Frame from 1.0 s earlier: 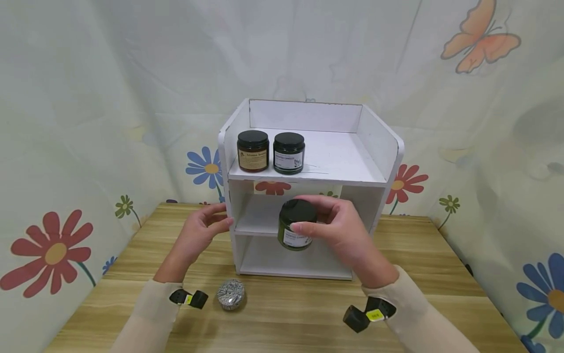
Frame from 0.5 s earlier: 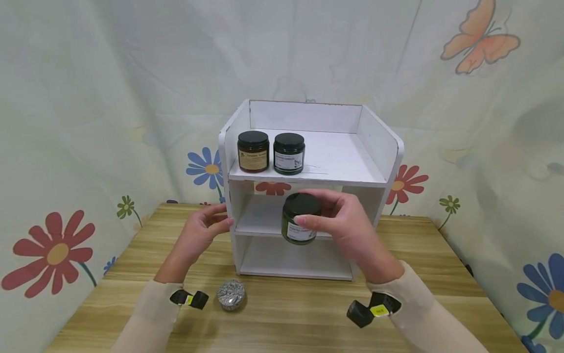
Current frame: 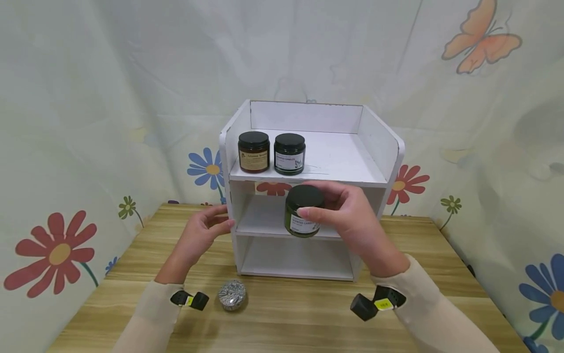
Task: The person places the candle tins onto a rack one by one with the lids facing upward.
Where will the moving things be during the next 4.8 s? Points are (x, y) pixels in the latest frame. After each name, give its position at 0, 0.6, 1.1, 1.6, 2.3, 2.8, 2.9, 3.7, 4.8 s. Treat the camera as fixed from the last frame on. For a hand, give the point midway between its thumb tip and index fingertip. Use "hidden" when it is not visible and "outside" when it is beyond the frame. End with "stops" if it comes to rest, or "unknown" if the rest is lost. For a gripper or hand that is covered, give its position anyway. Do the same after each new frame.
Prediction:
green glass candle jar with black lid: (303, 211) (310, 199) (315, 190) (323, 174) (327, 164) (326, 157) stops
right hand: (294, 198) (302, 184) (306, 175) (314, 160) (318, 148) (316, 142) stops

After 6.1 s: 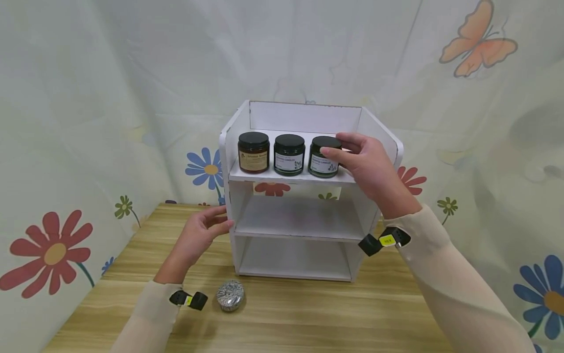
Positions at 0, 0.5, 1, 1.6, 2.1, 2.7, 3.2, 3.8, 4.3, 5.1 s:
right hand: (322, 143) (330, 148) (334, 160) (333, 179) (325, 202) (308, 228) (294, 252) (280, 270) (271, 278) (254, 281)

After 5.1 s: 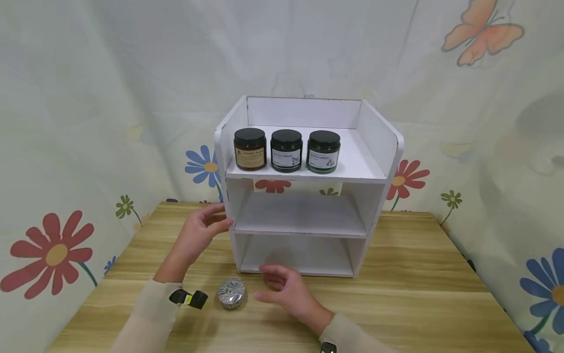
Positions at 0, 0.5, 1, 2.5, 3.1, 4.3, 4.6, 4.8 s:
right hand: (254, 279) (246, 281) (236, 284) (227, 287) stops

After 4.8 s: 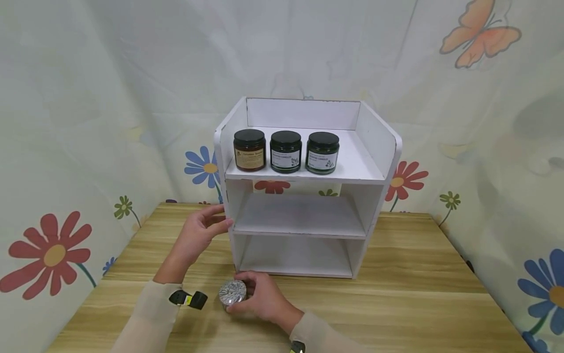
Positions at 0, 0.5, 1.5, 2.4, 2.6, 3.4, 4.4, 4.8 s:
silver patterned candle tin: (233, 295) (234, 298) (236, 299) (241, 305) (242, 306) (247, 308) (252, 307) (255, 306)
right hand: (227, 291) (228, 293) (231, 295) (236, 300) (238, 301) (242, 304) (248, 302) (249, 302)

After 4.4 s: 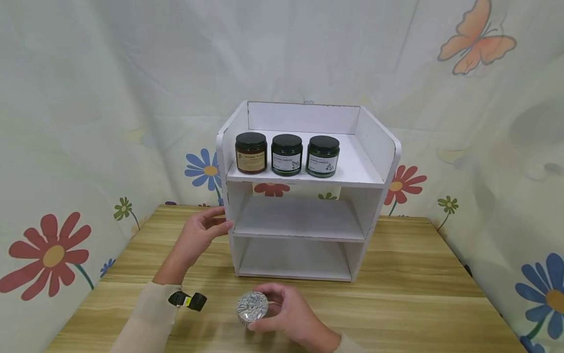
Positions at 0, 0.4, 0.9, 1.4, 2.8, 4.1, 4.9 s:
silver patterned candle tin: (252, 309) (255, 308) (260, 303) (267, 297) (283, 285) (297, 268) (304, 255)
right hand: (247, 304) (249, 304) (255, 298) (262, 294) (277, 281) (290, 263) (297, 251)

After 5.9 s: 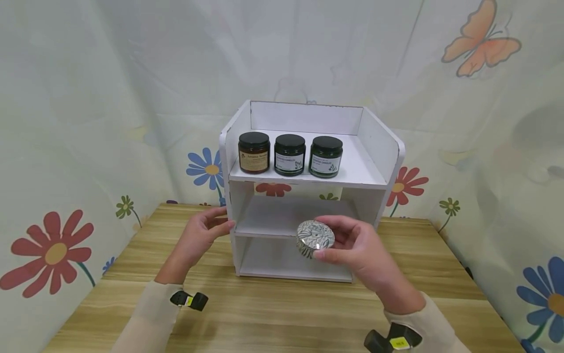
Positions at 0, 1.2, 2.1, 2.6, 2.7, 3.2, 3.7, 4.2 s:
silver patterned candle tin: (315, 239) (329, 214) (345, 193) (350, 185) (352, 184) (355, 176) (357, 172) (357, 170)
right hand: (308, 235) (322, 210) (338, 187) (344, 180) (345, 179) (349, 171) stops

